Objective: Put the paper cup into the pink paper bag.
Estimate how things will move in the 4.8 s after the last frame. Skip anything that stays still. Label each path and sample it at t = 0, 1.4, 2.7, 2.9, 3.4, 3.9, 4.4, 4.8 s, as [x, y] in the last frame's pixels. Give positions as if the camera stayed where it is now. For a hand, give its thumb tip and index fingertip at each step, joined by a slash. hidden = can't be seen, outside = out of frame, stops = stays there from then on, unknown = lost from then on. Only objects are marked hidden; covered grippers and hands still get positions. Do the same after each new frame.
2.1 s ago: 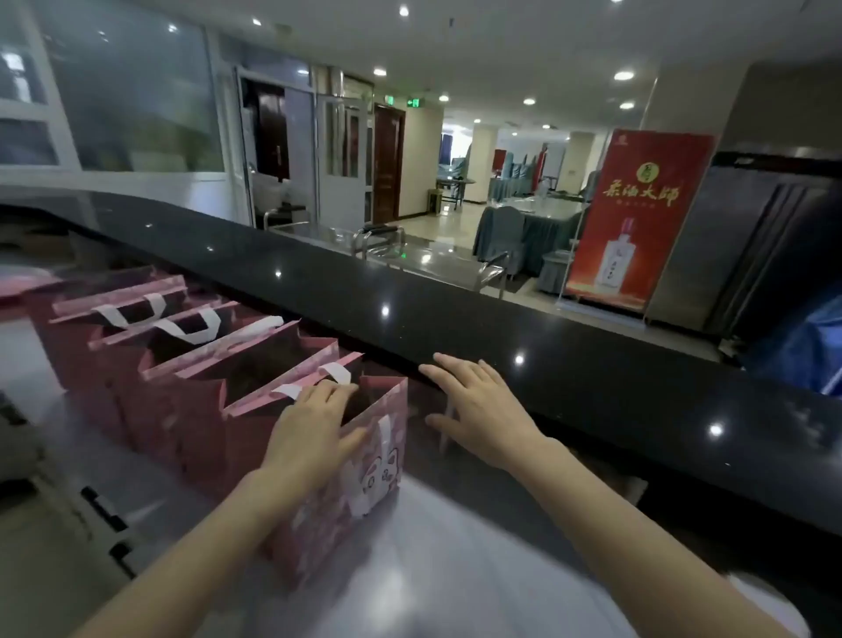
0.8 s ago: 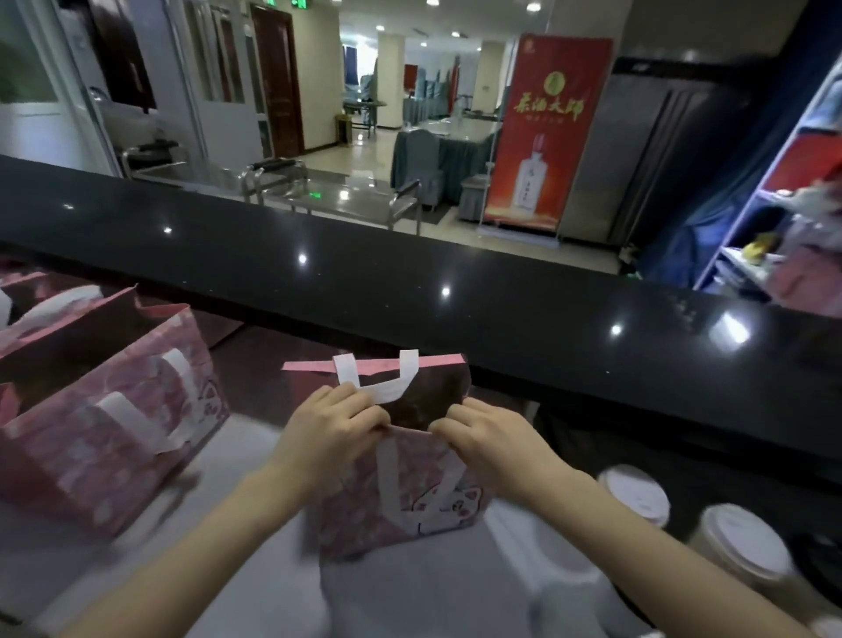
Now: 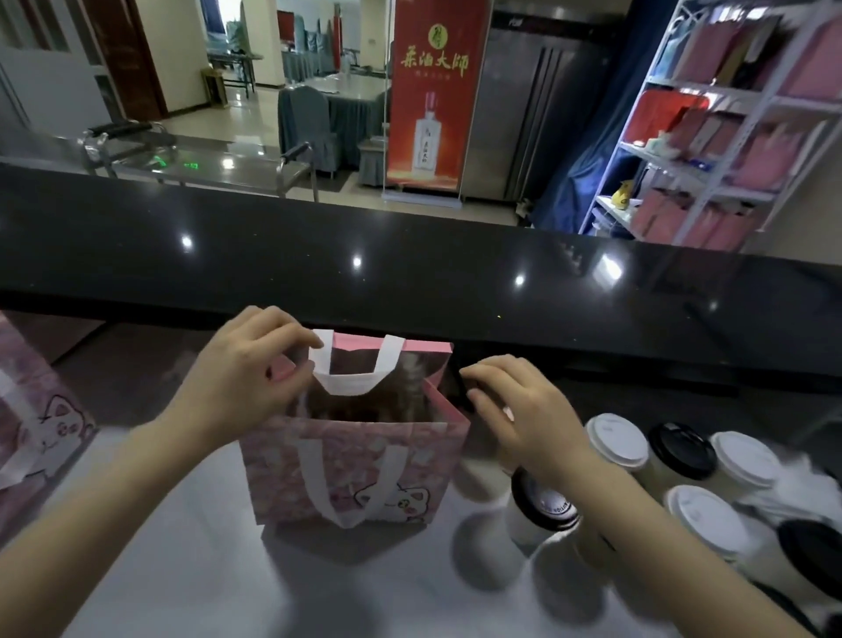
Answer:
pink paper bag with white handles: [355, 441] [340, 451] [339, 457] [337, 454] [331, 453] [333, 456] [382, 456] [398, 455]
paper cup with white lid: [509, 441] [357, 436] [308, 453] [310, 449] [308, 455] [312, 441] [372, 450] [372, 450]
left hand: [310, 367]/[313, 349] [320, 475]/[328, 356] [282, 521]/[307, 371] [283, 516]/[308, 370] [282, 502]/[297, 361] [304, 485]/[329, 361] [403, 455]/[409, 368] [423, 442]/[429, 359]
right hand: [472, 390]/[465, 373] [354, 465]/[319, 398] [315, 483]/[289, 430] [316, 475]/[301, 429] [312, 474]/[292, 429] [331, 452]/[316, 408] [464, 453]/[470, 450] [520, 468]/[514, 413]

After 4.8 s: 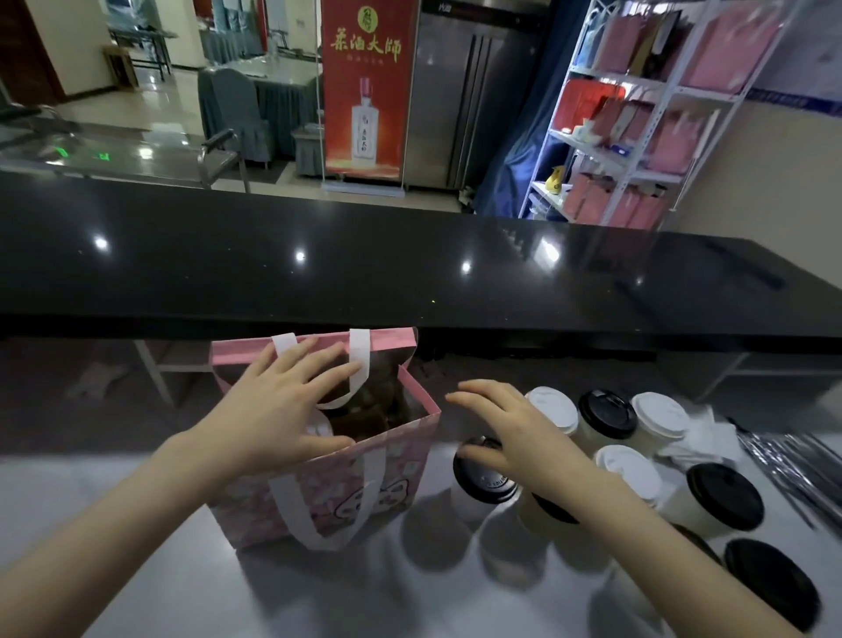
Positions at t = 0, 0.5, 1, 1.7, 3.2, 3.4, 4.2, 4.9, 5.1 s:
pink paper bag with white handles: [329, 450] [324, 448] [334, 446] [338, 448] [339, 458] [342, 457] [386, 436] [298, 429] [298, 429]
white paper cup with black lid: [482, 483] [472, 478] [396, 363] [318, 444] [327, 471] [321, 463] [342, 420] hidden hidden
left hand: [356, 434]/[359, 349] [360, 481]/[355, 370] [362, 474]/[343, 362] [329, 483]/[307, 359] [319, 495]/[339, 365] [316, 487]/[333, 359] [351, 443]/[342, 358] [612, 407]/[608, 403] [724, 423]/[720, 421]
right hand: [457, 448]/[449, 395] [475, 504]/[452, 434] [419, 398]/[378, 297] [339, 464]/[293, 396] [335, 491]/[314, 432] [330, 480]/[309, 421] [432, 429]/[434, 426] [655, 430]/[654, 429] [775, 446]/[763, 442]

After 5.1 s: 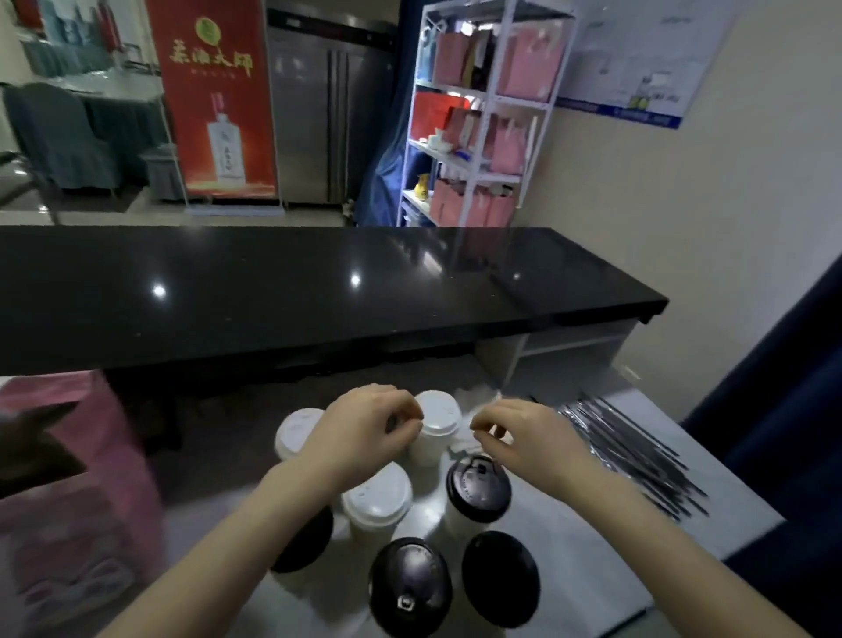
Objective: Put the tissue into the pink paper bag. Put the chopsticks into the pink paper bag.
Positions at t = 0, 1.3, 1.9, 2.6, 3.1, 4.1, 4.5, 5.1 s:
pink paper bag with white handles: [66, 506] [66, 506] [66, 506] [124, 516] [93, 538] hidden hidden hidden
white tissue: [476, 418] [500, 385] [175, 357] outside outside stops
bunch of dark wrapped chopsticks: hidden hidden hidden hidden hidden [593, 450] [596, 448] [532, 377]
left hand: [418, 421]/[419, 419] [497, 377]/[499, 372] [107, 344]/[103, 321] outside outside [574, 444]/[583, 436] [575, 438]/[576, 431] [520, 381]/[521, 367]
right hand: [480, 432]/[474, 429] [509, 387]/[512, 379] [217, 335]/[183, 325] outside outside [594, 468]/[607, 453] [610, 460]/[613, 461] [553, 382]/[543, 375]

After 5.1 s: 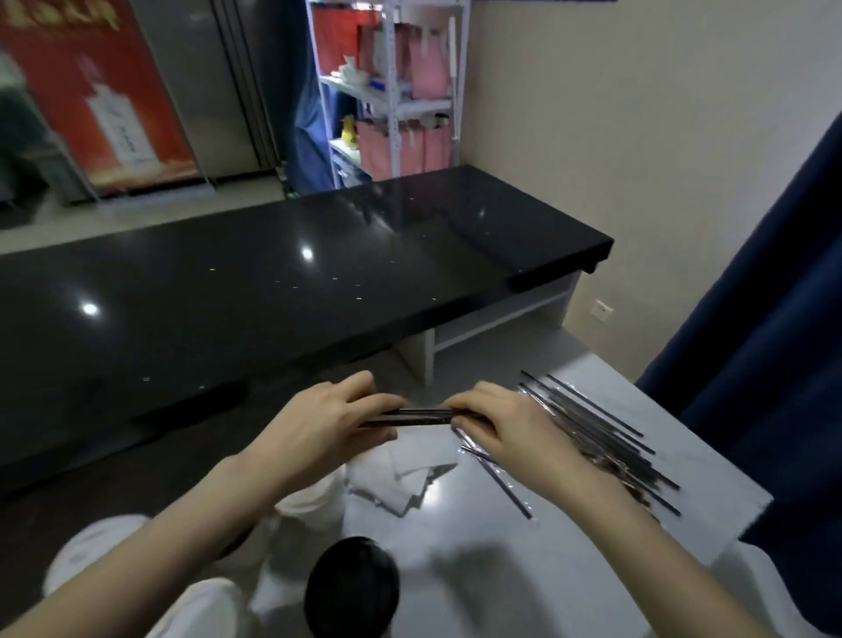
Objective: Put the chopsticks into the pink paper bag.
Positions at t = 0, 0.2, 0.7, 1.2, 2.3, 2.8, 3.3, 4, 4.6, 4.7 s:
bunch of dark wrapped chopsticks: [421, 417] [218, 450] outside outside hidden hidden hidden hidden hidden hidden
left hand: [397, 433]/[405, 405] [189, 476]/[198, 441] outside outside outside outside outside outside outside outside
right hand: [454, 417]/[442, 406] [263, 447]/[244, 433] outside outside outside outside outside outside outside outside

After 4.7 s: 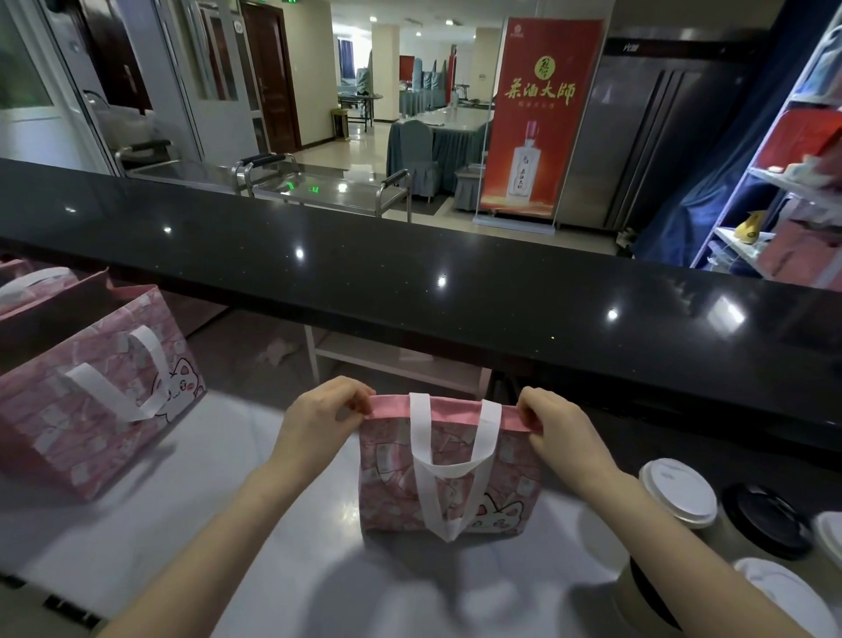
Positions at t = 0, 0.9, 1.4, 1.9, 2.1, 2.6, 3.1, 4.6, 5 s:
pink paper bag with white handles: [447, 464] [456, 468] [455, 468] [457, 480] [455, 477] [451, 472] [448, 474] [487, 553] [666, 493]
left hand: [367, 414]/[369, 410] [397, 402]/[405, 393] [428, 405]/[428, 401] [454, 414]/[451, 407] [452, 409]/[449, 404] [409, 419]/[414, 398] [384, 428]/[381, 421] outside/[428, 565] [615, 599]/[562, 477]
right hand: [521, 427]/[523, 427] [526, 420]/[514, 403] [501, 404]/[489, 403] [475, 424]/[455, 417] [470, 428]/[462, 415] [517, 439]/[509, 411] [545, 410]/[533, 404] outside/[544, 570] [689, 628]/[784, 511]

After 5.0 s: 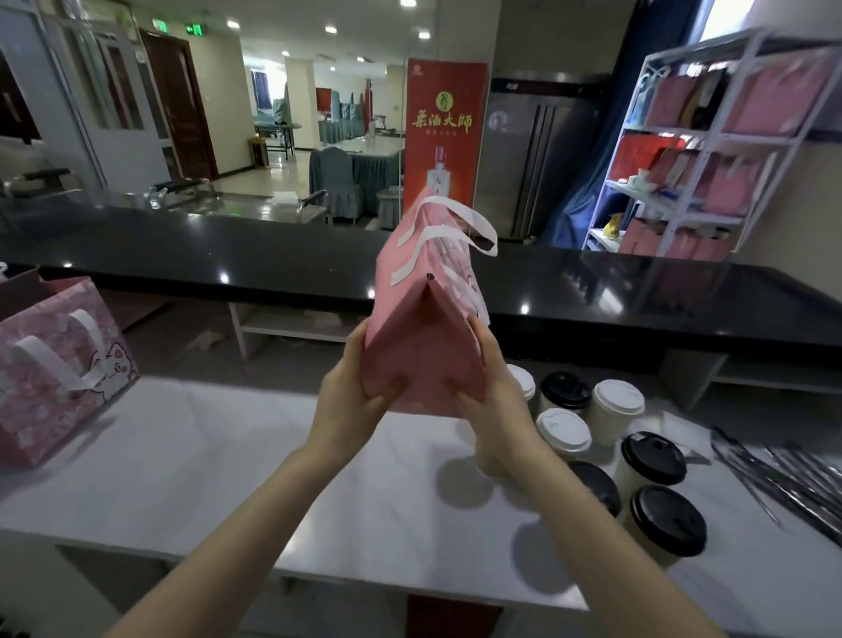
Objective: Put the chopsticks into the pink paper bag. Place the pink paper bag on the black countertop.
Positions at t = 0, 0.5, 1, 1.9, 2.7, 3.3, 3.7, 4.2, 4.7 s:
pink paper bag with white handles: [425, 316] [467, 251] [468, 234] stops
pink paper bag with white handles: [59, 366] [59, 366] [59, 366] [59, 366] [9, 363] [43, 367] [213, 368] [366, 382] [377, 384]
left hand: [410, 379]/[377, 319] [453, 290]/[433, 240] [453, 261]/[442, 216] [308, 311]/[310, 313] outside [0, 339]/outside [163, 347]/[164, 345] [333, 358]/[333, 356] [334, 326]/[335, 303]
right hand: [449, 389]/[472, 310] [481, 297]/[504, 240] [486, 273]/[499, 236] [395, 301]/[389, 293] [53, 311]/[31, 297] [78, 319]/[72, 321] [227, 334]/[226, 336] [393, 360]/[385, 355] [449, 350]/[456, 333]

